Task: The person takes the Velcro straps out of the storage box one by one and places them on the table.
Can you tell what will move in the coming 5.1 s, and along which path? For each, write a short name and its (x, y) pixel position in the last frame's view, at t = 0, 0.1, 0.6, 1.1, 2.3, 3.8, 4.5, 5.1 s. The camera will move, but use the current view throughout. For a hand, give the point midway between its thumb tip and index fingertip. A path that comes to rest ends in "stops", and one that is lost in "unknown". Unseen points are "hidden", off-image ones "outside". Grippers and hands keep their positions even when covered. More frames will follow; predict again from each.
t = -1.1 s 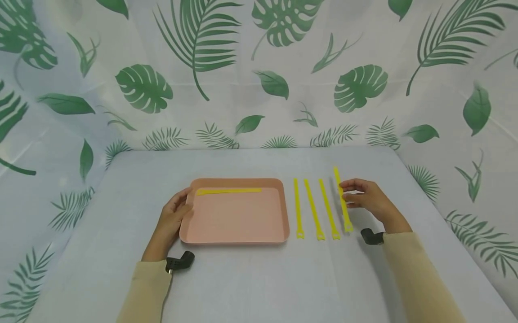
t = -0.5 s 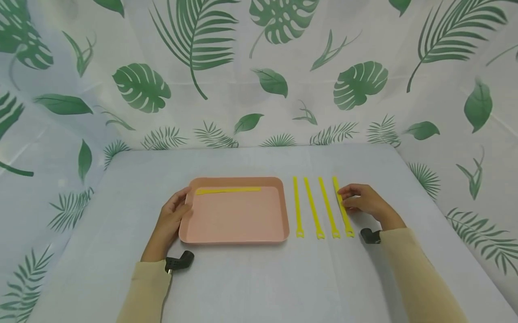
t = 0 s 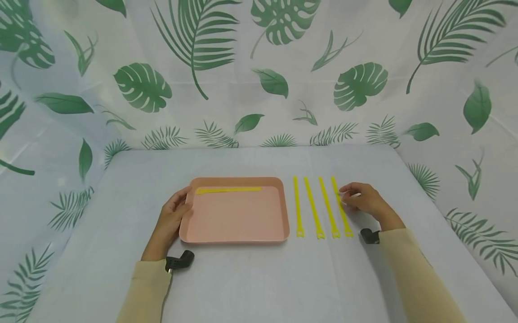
yellow Velcro strap: (229, 190) (229, 190) (229, 190) (229, 190) (229, 190) (229, 197) (225, 197) (245, 186)
right hand: (349, 196) (349, 192) (336, 176) (312, 170) (263, 175) (249, 193) (249, 188) (254, 178)

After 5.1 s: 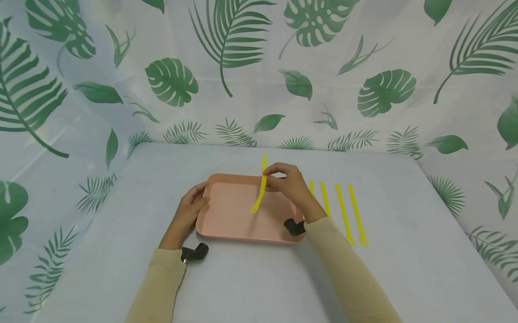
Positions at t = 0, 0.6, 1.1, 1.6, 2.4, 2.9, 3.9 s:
yellow Velcro strap: (263, 185) (283, 191) (300, 195) (326, 196) (362, 202) (373, 207) (371, 216)
right hand: (274, 177) (290, 181) (308, 183) (333, 185) (369, 190) (377, 195) (376, 205)

